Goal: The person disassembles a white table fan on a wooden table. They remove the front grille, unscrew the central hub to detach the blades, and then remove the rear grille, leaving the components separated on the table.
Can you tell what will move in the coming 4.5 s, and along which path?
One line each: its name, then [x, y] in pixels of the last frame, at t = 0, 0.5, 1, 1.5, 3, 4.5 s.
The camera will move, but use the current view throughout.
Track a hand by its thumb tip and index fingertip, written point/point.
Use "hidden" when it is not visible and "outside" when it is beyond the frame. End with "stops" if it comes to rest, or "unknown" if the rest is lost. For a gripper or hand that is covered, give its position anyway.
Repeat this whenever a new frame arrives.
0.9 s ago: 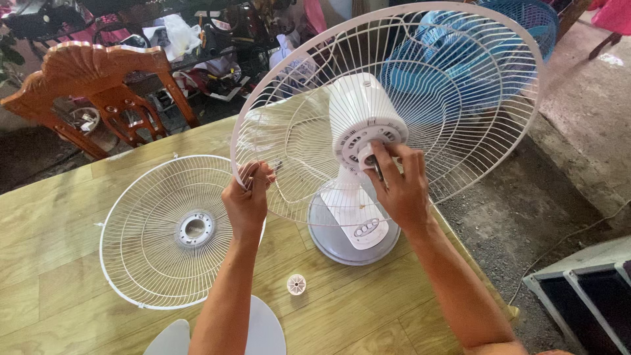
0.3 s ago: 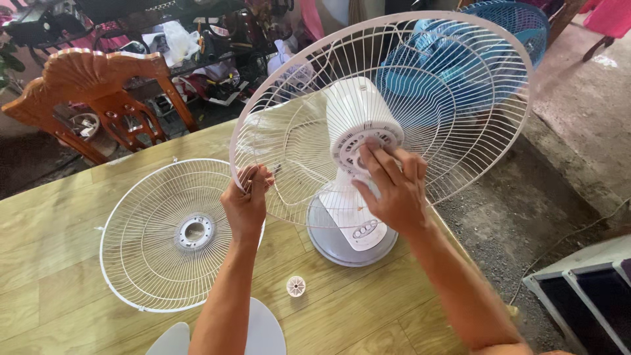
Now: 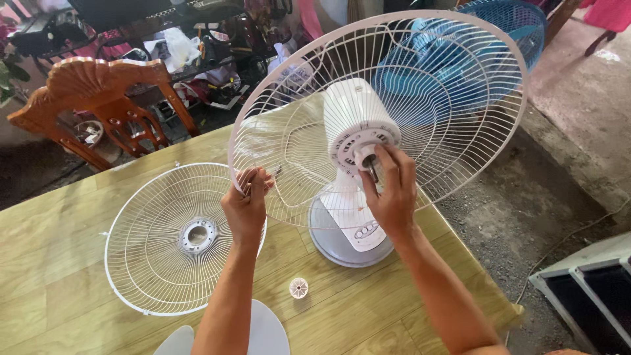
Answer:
right hand: [359, 171]/[378, 148] [364, 170]/[367, 151] [360, 167]/[357, 153] [351, 173]/[380, 151] [361, 180]/[377, 148] [373, 170]/[353, 160]

